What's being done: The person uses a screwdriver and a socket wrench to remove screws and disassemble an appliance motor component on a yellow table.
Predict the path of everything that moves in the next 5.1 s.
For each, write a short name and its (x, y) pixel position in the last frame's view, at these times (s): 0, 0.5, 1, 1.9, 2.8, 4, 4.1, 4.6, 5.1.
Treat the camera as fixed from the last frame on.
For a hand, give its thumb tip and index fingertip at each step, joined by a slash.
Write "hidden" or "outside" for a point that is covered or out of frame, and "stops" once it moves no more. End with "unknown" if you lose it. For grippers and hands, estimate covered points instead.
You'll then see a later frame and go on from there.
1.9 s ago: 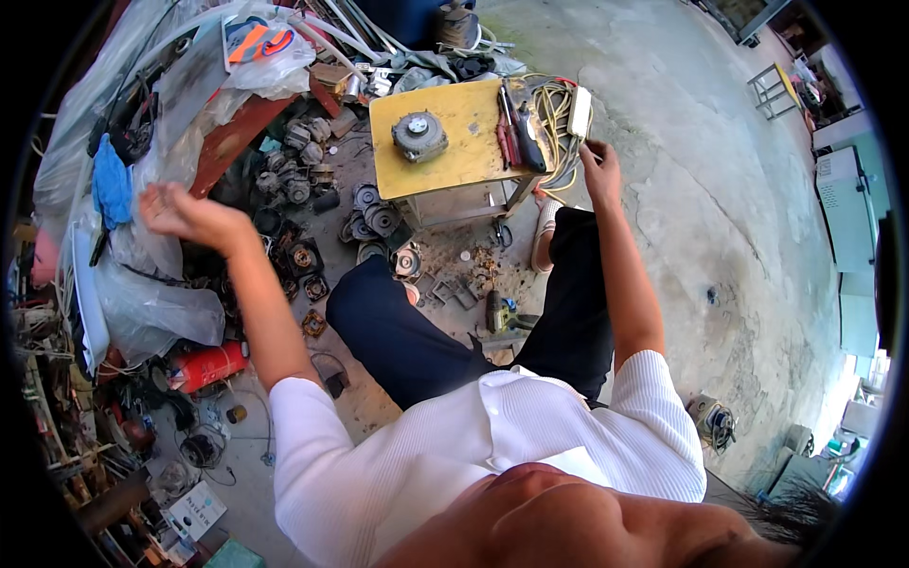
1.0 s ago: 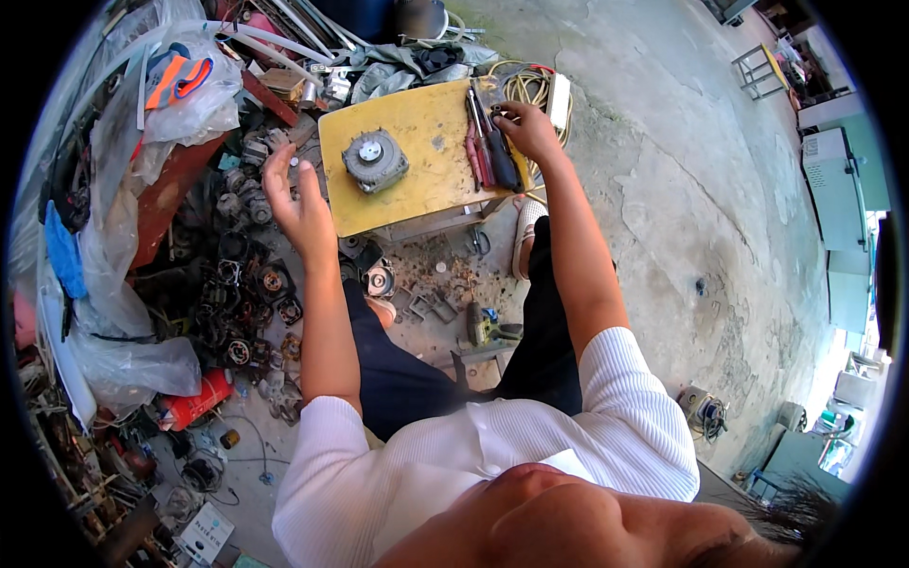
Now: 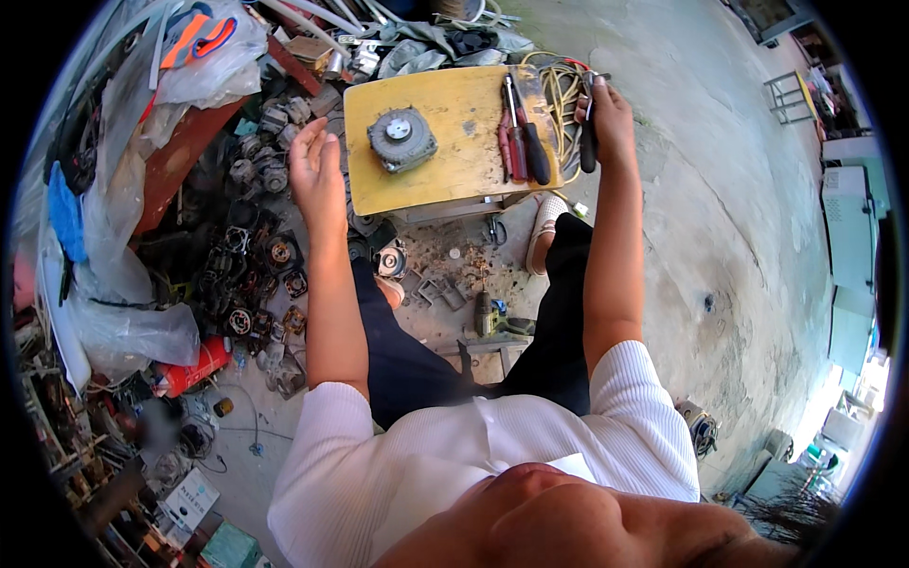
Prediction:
gray metal appliance motor: (402, 139) (402, 139) (400, 138) (399, 142) (404, 144) (406, 143) (407, 142) (380, 132) (334, 138)
ratchet socket wrench with dark grip: (588, 126) (495, 141) (488, 136) (475, 126) (544, 104) (516, 110) stops
long black-handled screwdriver: (528, 132) (528, 132) (528, 132) (528, 132) (528, 132) (507, 126) (507, 127) (507, 96) (427, 151)
left hand: (329, 134)/(321, 120) (405, 180)/(351, 124) (411, 175)/(367, 123) (422, 168)/(378, 114) (422, 175)/(375, 111) (423, 172)/(377, 111) (428, 171)/(379, 110) (403, 146)/(366, 107) (281, 141)/(337, 108)
right hand: (596, 79)/(580, 79) (488, 124)/(482, 116) (481, 126)/(474, 115) (471, 133)/(465, 109) (541, 109)/(552, 87) (511, 141)/(529, 132) (515, 139)/(532, 134) (520, 106)/(533, 113) (468, 158)/(454, 130)

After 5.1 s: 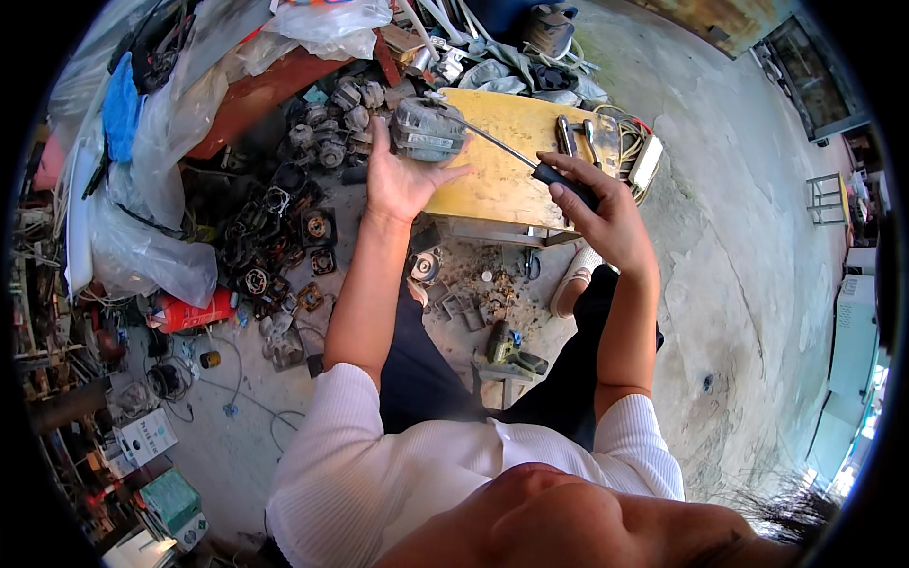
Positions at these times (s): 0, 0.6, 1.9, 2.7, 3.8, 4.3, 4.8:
gray metal appliance motor: (428, 129) (429, 132) (425, 144) (428, 149) (462, 152) (465, 152) (471, 146)
ratchet socket wrench with dark grip: (594, 151) (594, 151) (594, 151) (594, 151) (574, 142) (543, 160) (548, 168)
long black-handled screwdriver: (538, 169) (528, 169) (527, 148) (586, 167) (576, 163) stops
left hand: (373, 115)/(432, 103) (388, 112)/(428, 107) (390, 112)/(419, 116) (403, 122)/(430, 126) (472, 143)/(441, 122) (487, 160)/(451, 117) (492, 169)/(462, 118)
right hand: (553, 188)/(545, 158) (550, 185)/(537, 159) (534, 166)/(534, 138) (582, 188)/(597, 165) (578, 147)/(580, 142) (549, 173)/(547, 161) (550, 183)/(548, 164)

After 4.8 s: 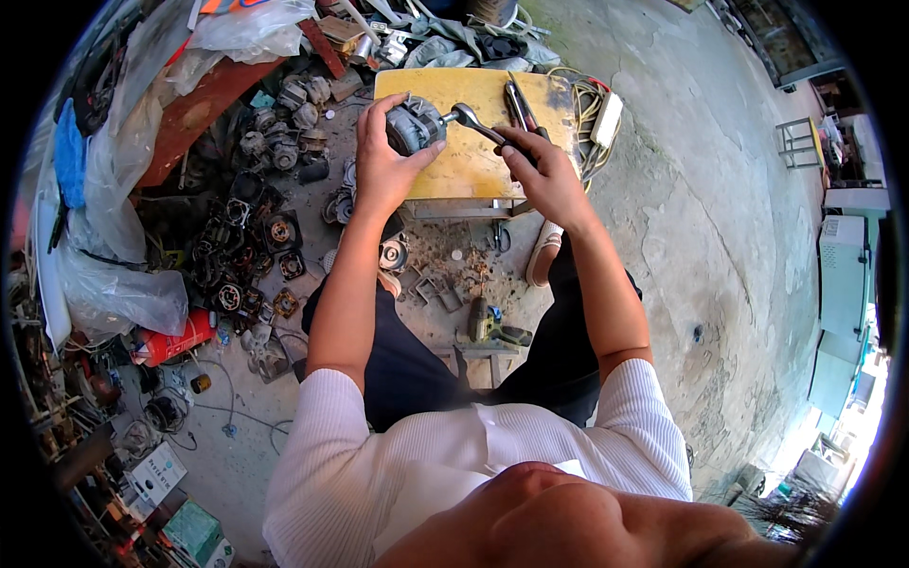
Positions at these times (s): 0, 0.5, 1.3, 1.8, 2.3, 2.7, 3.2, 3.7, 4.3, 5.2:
gray metal appliance motor: (415, 126) (427, 131) (420, 138) (419, 141) (417, 143) (418, 141) (421, 143) (426, 140) stops
ratchet socket wrench with dark grip: (498, 138) (507, 146) (497, 158) (494, 151) (490, 179) (498, 169) (487, 178) (487, 178) (480, 186) (470, 185)
left hand: (440, 146)/(402, 99) (450, 159)/(414, 105) (437, 163)/(412, 115) (433, 166)/(412, 119) (431, 166)/(410, 122) (433, 162)/(410, 120) (435, 164)/(414, 118) (443, 167)/(426, 104) stops
right hand: (503, 152)/(499, 133) (510, 168)/(504, 135) (497, 171)/(496, 144) (486, 162)/(488, 143) (499, 178)/(476, 159) (485, 162)/(467, 153) (486, 177)/(471, 159) (485, 175)/(472, 153) (483, 189)/(472, 164) (472, 198)/(476, 161)

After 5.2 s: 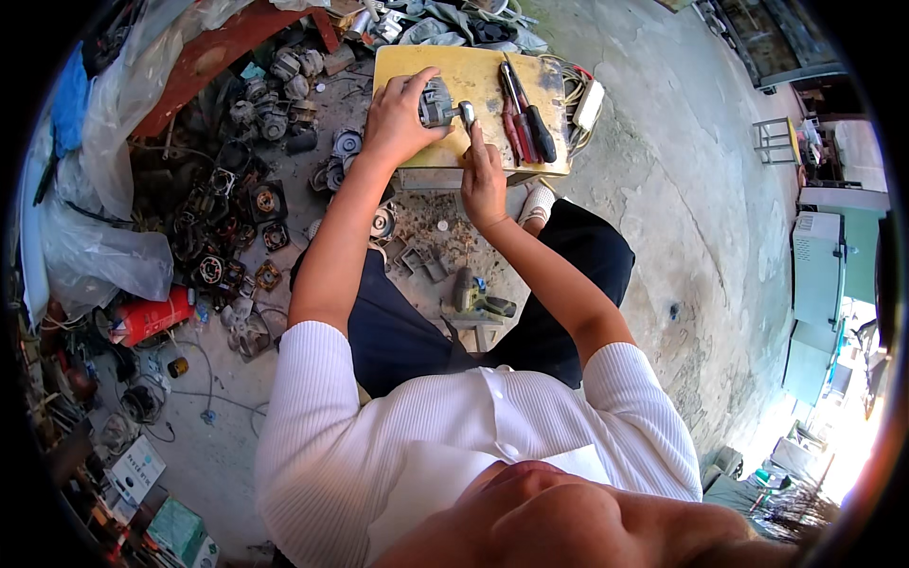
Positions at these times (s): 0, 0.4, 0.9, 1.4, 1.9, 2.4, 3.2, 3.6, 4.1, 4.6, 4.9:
ratchet socket wrench with dark grip: (473, 142) (490, 138) (471, 144) (486, 144) (469, 146) (503, 123) (499, 95) (509, 92) (511, 123) (506, 138) (498, 146)
left hand: (445, 127)/(436, 69) (446, 129)/(435, 67) (444, 128)/(434, 70) (445, 129)/(435, 68) (446, 130)/(431, 64) (440, 128)/(416, 71) (439, 125)/(432, 70) (452, 133)/(443, 80) (450, 103)/(431, 72) (451, 109)/(432, 80) (447, 107)/(431, 81)
right hand: (470, 159)/(477, 122) (478, 122)/(466, 125) (463, 174)/(477, 127) (474, 135)/(466, 141) (460, 173)/(475, 129) (501, 140)/(508, 111) (488, 90)/(483, 96) (490, 75)/(502, 93) (500, 112)/(500, 131) (478, 128)/(478, 131) (485, 149)/(473, 154)

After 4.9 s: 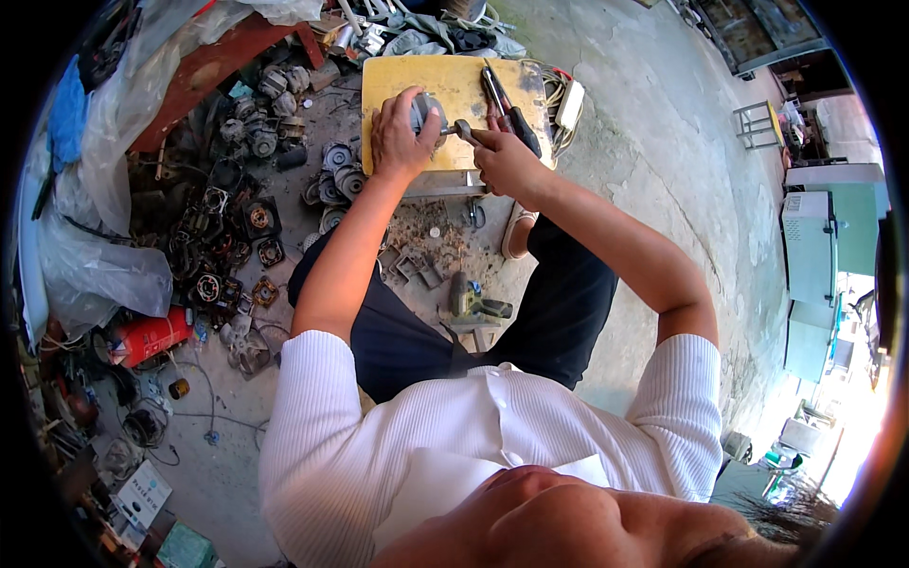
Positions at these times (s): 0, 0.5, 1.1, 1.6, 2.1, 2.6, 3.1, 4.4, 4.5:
ratchet socket wrench with dark grip: (486, 148) (480, 159) (475, 166) (457, 156) (470, 162) (466, 161) (481, 170) (485, 151) (483, 152)
left hand: (436, 113)/(418, 89) (429, 112)/(424, 90) (426, 114)/(426, 92) (408, 102)/(408, 83) (419, 107)/(418, 87) (419, 109)/(418, 89) (421, 110)/(422, 90) (436, 111)/(418, 89) (438, 110)/(419, 88)
right hand: (474, 151)/(463, 156) (477, 162)/(468, 140) (473, 174)/(472, 151) (455, 178)/(465, 137) (463, 178)/(467, 147) (460, 191)/(471, 144) (471, 163)/(460, 162) (487, 166)/(487, 148) (487, 166)/(486, 150)

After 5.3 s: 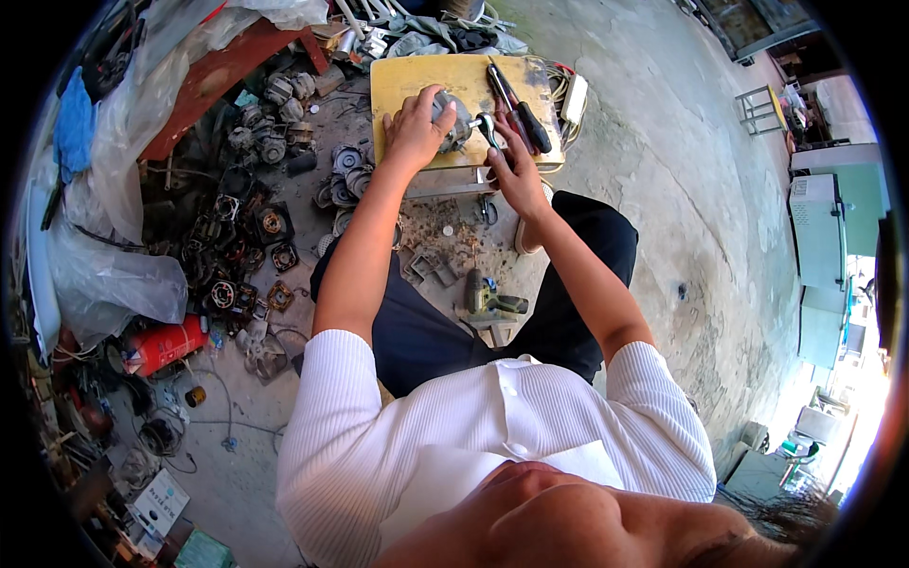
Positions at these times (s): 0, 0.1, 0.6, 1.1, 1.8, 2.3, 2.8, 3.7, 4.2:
gray metal appliance motor: (450, 121) (451, 122) (453, 122) (455, 122) (455, 118) (445, 103) (438, 104) (439, 100) (430, 100)
ratchet socket wrench with dark grip: (497, 149) (499, 149) (500, 145) (501, 145) (510, 163) (503, 142) (497, 123) (509, 109) (493, 120)
right hand: (490, 152)/(490, 131) (487, 143)/(490, 117) (490, 131)/(494, 107) (486, 128)/(491, 117) (501, 136)/(495, 139) (498, 126)/(490, 112) (486, 105)/(474, 91) (487, 106)/(495, 118) (477, 114)/(472, 113)

